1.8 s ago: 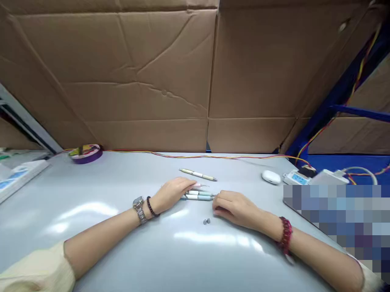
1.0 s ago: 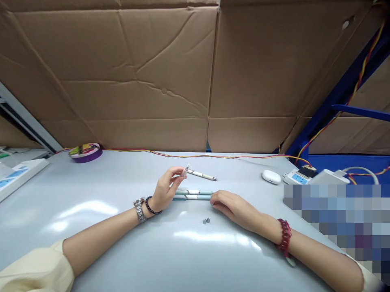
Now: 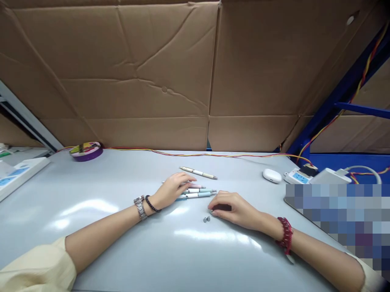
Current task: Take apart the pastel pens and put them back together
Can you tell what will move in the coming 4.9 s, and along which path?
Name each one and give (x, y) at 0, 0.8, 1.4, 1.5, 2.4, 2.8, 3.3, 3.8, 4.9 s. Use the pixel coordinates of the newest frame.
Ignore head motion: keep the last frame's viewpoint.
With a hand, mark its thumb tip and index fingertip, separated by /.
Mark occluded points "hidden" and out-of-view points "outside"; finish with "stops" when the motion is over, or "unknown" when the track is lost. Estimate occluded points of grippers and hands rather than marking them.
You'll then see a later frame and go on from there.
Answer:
cream and white pen: (198, 173) (198, 173) (199, 173) (199, 174) (197, 183) (195, 184) (193, 184) (194, 186) (193, 189)
silver metal pen tip: (216, 178) (216, 178) (216, 178) (216, 178) (215, 181) (213, 182) (212, 184) hidden (213, 187)
left hand: (193, 183)/(198, 183) (190, 179)/(197, 178) (191, 180)/(198, 179) (190, 180)/(197, 179) (193, 185)/(197, 182) (191, 183)/(194, 184) (194, 186)/(192, 186) (194, 187)/(191, 189) (193, 192)/(206, 189)
right hand: (212, 212)/(209, 213) (208, 213)/(204, 216) (213, 179)/(211, 178) (213, 176)/(212, 178) (211, 180)/(217, 189) (211, 182)/(215, 191) (211, 185)/(209, 184) (211, 183)/(212, 192) (213, 190)/(210, 188)

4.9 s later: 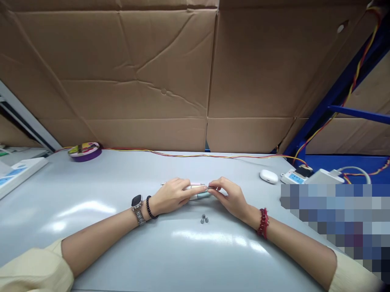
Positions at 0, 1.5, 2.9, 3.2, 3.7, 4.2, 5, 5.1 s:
cream and white pen: (191, 189) (185, 176) (192, 188) (194, 189) (187, 187) (189, 186) (193, 185) (193, 185)
silver metal pen tip: (211, 187) (206, 227) (205, 223) stops
left hand: (191, 192)/(203, 189) (189, 184)/(193, 173) (193, 189)/(194, 188) (194, 190)/(196, 187) (191, 199)/(192, 176) (182, 199)/(190, 178) (171, 168)/(173, 162) (169, 168)/(171, 162)
right hand: (210, 190)/(208, 188) (209, 229)/(215, 220) (215, 195)/(210, 186) (209, 190)/(205, 193) (207, 191)/(202, 188) (207, 197)/(199, 184) (223, 166)/(215, 163) (224, 166)/(216, 162)

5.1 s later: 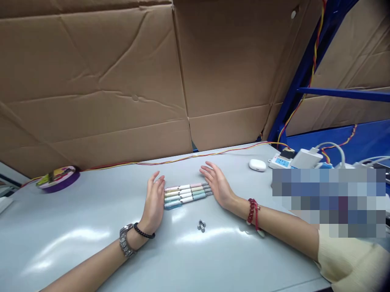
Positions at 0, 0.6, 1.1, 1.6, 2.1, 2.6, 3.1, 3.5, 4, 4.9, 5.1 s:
blue and white pen: (187, 200) (187, 200) (188, 201) (187, 197) (182, 198) (182, 198) (183, 202) (184, 203) (185, 203) (190, 204) (193, 208)
silver metal pen tip: (204, 225) (204, 225) (204, 225) (204, 225) (204, 225) (210, 194) (205, 199) (206, 200) (208, 199) hidden hidden
left hand: (156, 179)/(159, 172) (156, 180)/(159, 173) (184, 206)/(187, 202) (183, 200)/(182, 200) (177, 195)/(177, 198) (180, 199)/(178, 204) (183, 201)/(180, 207) (184, 205)/(182, 207) (186, 205)/(183, 209) (189, 216)/(195, 207) (189, 233)/(192, 224)
right hand: (213, 165)/(205, 162) (213, 164)/(203, 165) (208, 221)/(202, 221) (207, 230)/(201, 218) (209, 225)/(207, 231) (214, 196)/(213, 198) (209, 201)/(207, 199) (209, 202)/(207, 202) (207, 205)/(204, 199) (211, 187)/(224, 207) (211, 182)/(223, 205)

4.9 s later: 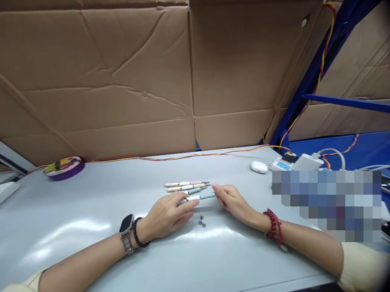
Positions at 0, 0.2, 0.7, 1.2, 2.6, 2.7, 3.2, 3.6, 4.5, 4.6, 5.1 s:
blue and white pen: (193, 199) (196, 203) (188, 209) (193, 203) (214, 173) stops
green and white pen: (184, 193) (184, 193) (184, 193) (184, 193) (182, 194) (182, 194) (184, 196) (185, 200) (186, 203) (186, 205) (186, 201)
silver metal pen tip: (202, 217) (202, 217) (202, 217) (202, 217) (209, 206) (214, 195) (212, 191) (207, 198) hidden hidden hidden
silver metal pen tip: hidden hidden (215, 203) (216, 192) (231, 172) stops
left hand: (191, 211)/(197, 203) (191, 226)/(194, 218) (176, 220)/(176, 227) (185, 222)/(187, 222) (181, 193)/(186, 197) (182, 194)/(186, 198) (185, 197)/(187, 200) (189, 201)/(188, 202) (184, 197)/(191, 203) (186, 200)/(192, 206) (184, 196)/(188, 202)
right hand: (214, 184)/(225, 204) (214, 179)/(224, 202) (202, 208)/(215, 217) (204, 198)/(204, 196) (213, 206)/(211, 211) (218, 195)/(216, 198) (216, 193)/(212, 193) (209, 199)/(206, 198) (206, 202)/(212, 210) (206, 201)/(214, 212) (205, 201)/(211, 212)

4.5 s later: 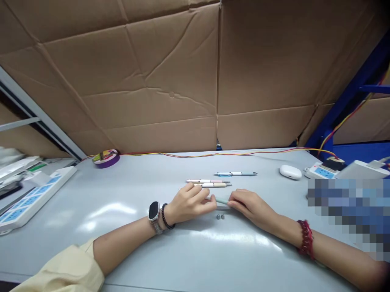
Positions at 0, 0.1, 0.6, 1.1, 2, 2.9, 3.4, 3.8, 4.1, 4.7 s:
green and white pen: (208, 200) (209, 201) (208, 198) (210, 200) (181, 207) (213, 194) (203, 206) (204, 211) (205, 211) (204, 208)
left hand: (206, 194)/(213, 201) (208, 197)/(214, 204) (206, 193)/(209, 199) (210, 196)/(212, 203) (229, 222)/(225, 227) (223, 198)/(213, 200) (216, 195)/(216, 215) (221, 204)/(218, 219) (221, 208)/(218, 220) (220, 203)/(213, 220)
right hand: (227, 201)/(234, 211) (228, 201)/(236, 213) (227, 201)/(233, 212) (226, 203)/(217, 202) (197, 192)/(190, 201) (233, 191)/(233, 194) (224, 196)/(225, 196) (230, 202)/(227, 204) (227, 202)/(240, 214) (230, 202)/(224, 204)

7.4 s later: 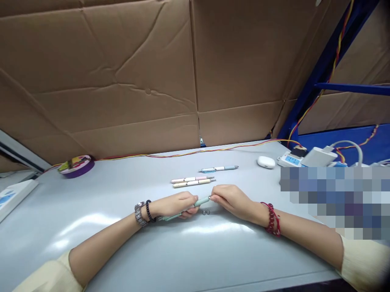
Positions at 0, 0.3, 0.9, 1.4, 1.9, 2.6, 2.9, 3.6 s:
green and white pen: (186, 210) (186, 209) (186, 210) (187, 210) (186, 209) (188, 208) (190, 206) (200, 194)
silver metal pen tip: (210, 197) (209, 196) hidden hidden (211, 196) hidden hidden (227, 197)
left hand: (203, 197)/(188, 211) (203, 196)/(188, 211) (203, 196)/(188, 211) (203, 196)/(188, 211) (203, 196)/(188, 210) (202, 193)/(189, 210) (201, 192)/(203, 200) (192, 180)/(185, 198)
right hand: (210, 195)/(218, 205) (209, 192)/(220, 206) (209, 193)/(217, 209) (209, 195)/(216, 206) (206, 199)/(209, 199) (206, 198)/(216, 202) (209, 188)/(223, 198) (207, 201)/(223, 207)

